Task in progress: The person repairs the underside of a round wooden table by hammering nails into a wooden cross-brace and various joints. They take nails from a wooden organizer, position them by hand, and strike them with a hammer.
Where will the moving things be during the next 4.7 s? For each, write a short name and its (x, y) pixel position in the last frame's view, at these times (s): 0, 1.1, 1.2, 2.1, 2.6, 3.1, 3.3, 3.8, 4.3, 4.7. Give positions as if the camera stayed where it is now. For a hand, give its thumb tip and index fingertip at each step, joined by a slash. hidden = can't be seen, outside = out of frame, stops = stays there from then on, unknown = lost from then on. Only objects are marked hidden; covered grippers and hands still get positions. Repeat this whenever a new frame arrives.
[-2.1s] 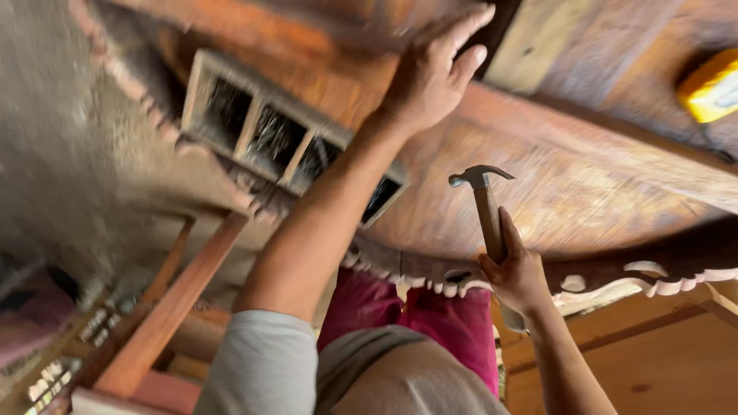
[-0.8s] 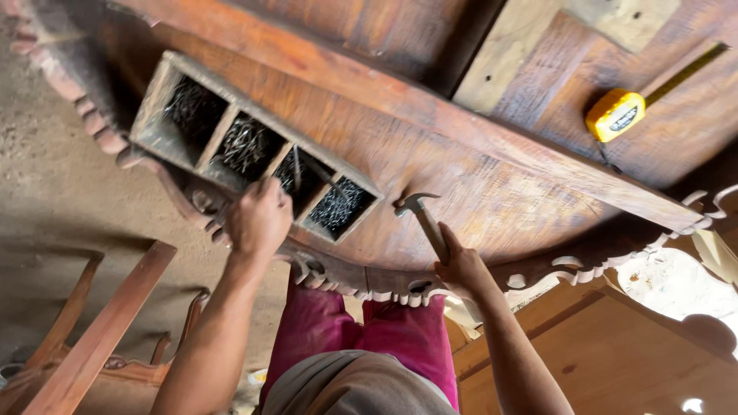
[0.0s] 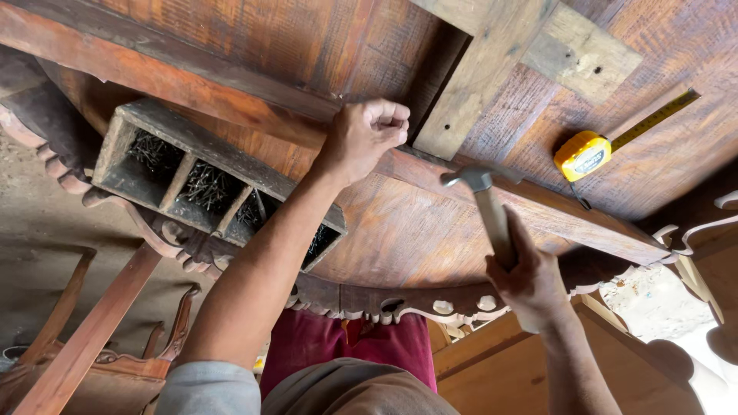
claw hammer with wooden handle: (498, 233) (453, 224) (450, 222) (448, 206) (434, 185) (434, 153) (431, 147) (436, 143) (412, 133) (412, 136)
small metal nail: (393, 126) hidden hidden (410, 127) (415, 128) (415, 130) (414, 133) hidden hidden hidden
left hand: (402, 129)/(404, 115) (397, 116)/(396, 108) (396, 118)/(397, 108) (408, 125)/(407, 121) (411, 128)/(411, 125) (412, 138)/(406, 129) (412, 138)/(407, 128) (412, 141)/(412, 131) (415, 140)/(416, 131) (414, 143)/(410, 128)
right hand: (488, 259)/(504, 205) (439, 239)/(481, 207) (438, 242)/(476, 208) (428, 226)/(478, 181) (419, 204)/(459, 153) (425, 182)/(451, 119) (429, 182)/(444, 113) (434, 184)/(445, 123) (413, 167)/(427, 104) (412, 168)/(431, 101)

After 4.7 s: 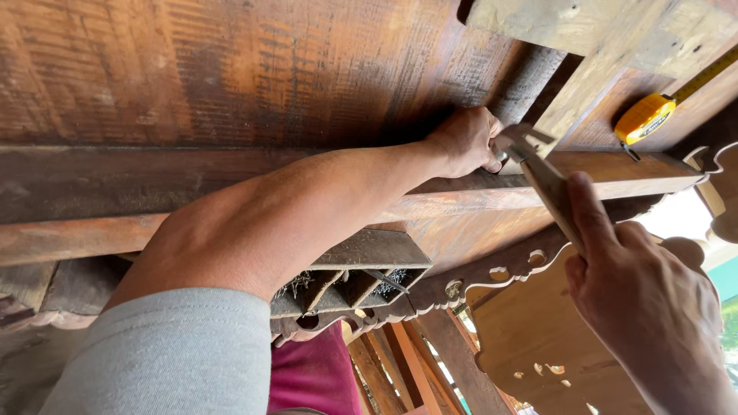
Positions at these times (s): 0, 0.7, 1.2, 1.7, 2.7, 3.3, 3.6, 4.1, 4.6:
claw hammer with wooden handle: (564, 210) (593, 215) (593, 187) (590, 182) (583, 191) (643, 133) (592, 183) (638, 116) (581, 153)
left hand: (500, 166)/(494, 153) (497, 166)/(496, 161) (501, 159)/(497, 155) (499, 162)/(491, 156) (378, 217)/(353, 165) (363, 185)/(353, 160) (356, 183)/(348, 158) (357, 175)/(348, 158) (361, 178)/(353, 155)
right hand: (575, 247)/(582, 168) (600, 255)/(619, 171) (595, 225)/(605, 143) (606, 216)/(594, 138) (604, 220)/(606, 126) (645, 192)/(626, 90) (633, 216)/(609, 126) (636, 176)/(652, 62) (596, 212)/(572, 135)

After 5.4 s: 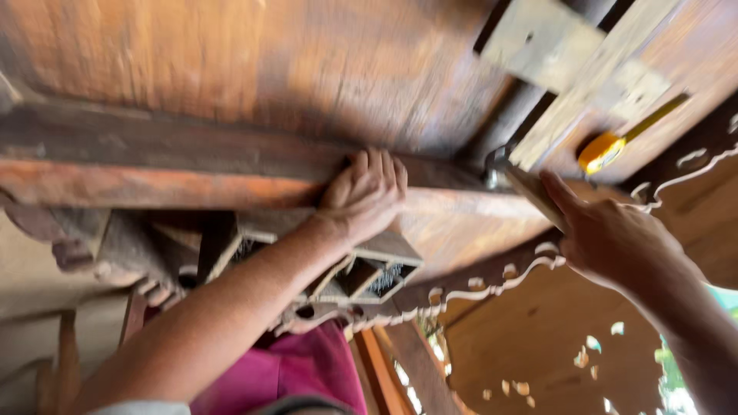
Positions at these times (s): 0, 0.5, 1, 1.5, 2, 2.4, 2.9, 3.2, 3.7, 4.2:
claw hammer with wooden handle: (545, 205) (578, 133) (572, 151) (538, 209) (542, 168) (544, 177) (547, 169) (535, 188) (521, 290) (452, 248)
left hand: (383, 175)/(372, 153) (382, 182)/(375, 160) (378, 172)/(371, 157) (385, 182)/(374, 160) (389, 177)/(372, 171) (390, 182)/(375, 165) (386, 176)/(374, 159) (387, 180)/(376, 160) (391, 211)/(383, 161) (392, 215)/(384, 179)
right hand: (570, 220)/(562, 162) (591, 167)/(597, 103) (580, 179)/(601, 116) (552, 236)/(541, 161) (563, 204)/(564, 128) (565, 217)/(564, 136) (557, 218)/(545, 151) (552, 221)/(539, 155) (501, 301)/(521, 281) (443, 259)/(453, 247)

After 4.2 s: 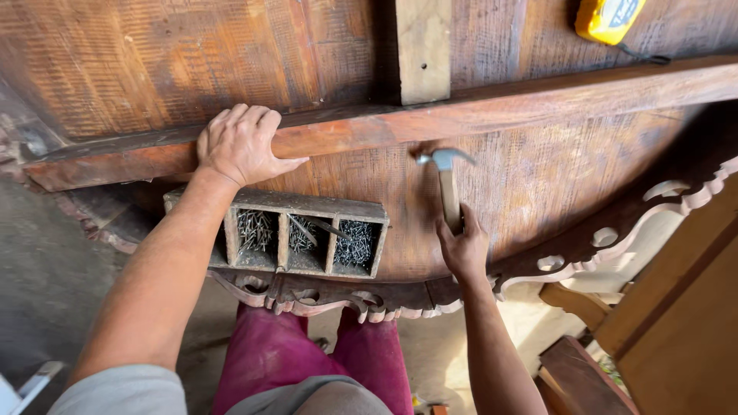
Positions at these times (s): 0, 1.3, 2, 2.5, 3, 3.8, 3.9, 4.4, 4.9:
claw hammer with wooden handle: (451, 207) (448, 189) (456, 219) outside outside outside outside outside (511, 215)
left hand: (302, 164)/(273, 128) (447, 38)/(369, 3) (449, 79)/(394, 48) (450, 68)/(395, 53) (452, 67)/(401, 57) (454, 65)/(404, 53) (453, 68)/(404, 58) (449, 74)/(403, 68) (363, 103)/(352, 78)
right hand: (439, 221)/(456, 207) (435, 194)/(473, 169) (449, 244)/(464, 222) outside outside outside outside (583, 2)/outside (483, 246)/(520, 205)

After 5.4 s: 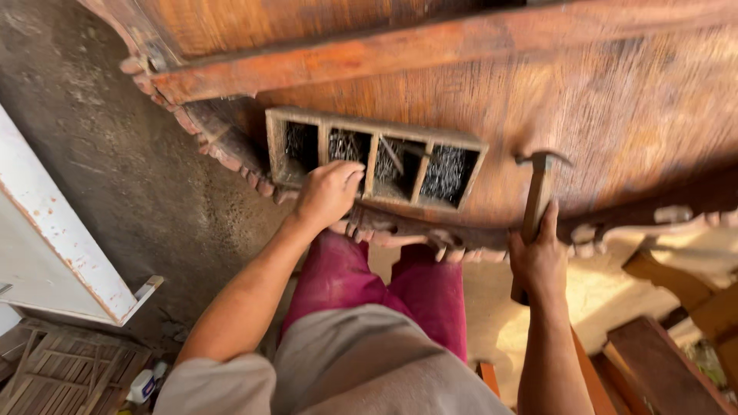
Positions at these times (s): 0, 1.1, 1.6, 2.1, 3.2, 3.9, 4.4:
claw hammer with wooden handle: (535, 214) (541, 231) (529, 223) (524, 230) (127, 235) outside outside
small metal nail: hidden hidden hidden hidden (102, 255) outside outside
left hand: (360, 171)/(362, 165) (377, 179)/(375, 177) (367, 177)/(373, 177) (381, 167)/(378, 164) (84, 251)/(93, 247) outside unknown
right hand: (512, 233)/(559, 199) (523, 253)/(550, 224) (513, 243)/(529, 221) (508, 246)/(531, 223) (100, 269)/(123, 240) outside outside

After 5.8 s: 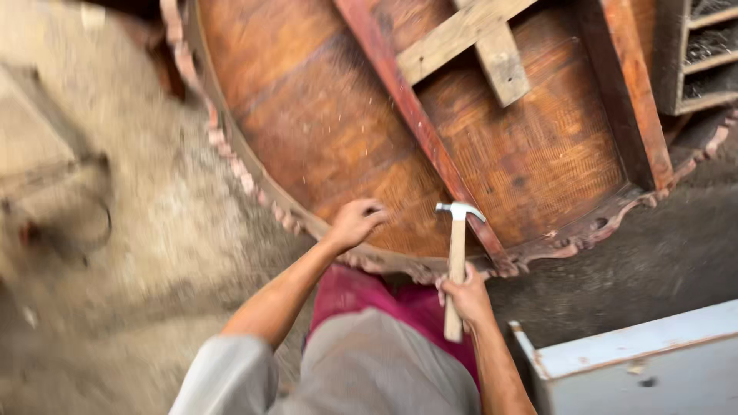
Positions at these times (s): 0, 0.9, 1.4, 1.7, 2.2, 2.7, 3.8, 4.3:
claw hammer with wooden handle: (457, 261) (436, 185) (414, 138) (419, 132) (427, 147) (432, 144) (426, 140) (432, 138)
small metal nail: hidden (354, 48) (389, 8) (401, 14) hidden hidden hidden hidden
left hand: (383, 217)/(380, 216) (358, 53)/(351, 55) (387, 12)/(382, 8) (403, 16)/(399, 15) (423, 75)/(414, 78) (417, 79)/(407, 76) (416, 83)/(407, 79) (416, 83)/(408, 82)
right hand: (441, 281)/(445, 269) (412, 193)/(433, 183) (395, 137)/(425, 137) (402, 129)/(429, 129) (411, 156)/(434, 148) (416, 152)/(449, 139) (413, 149)/(439, 134) (420, 145)/(446, 133)

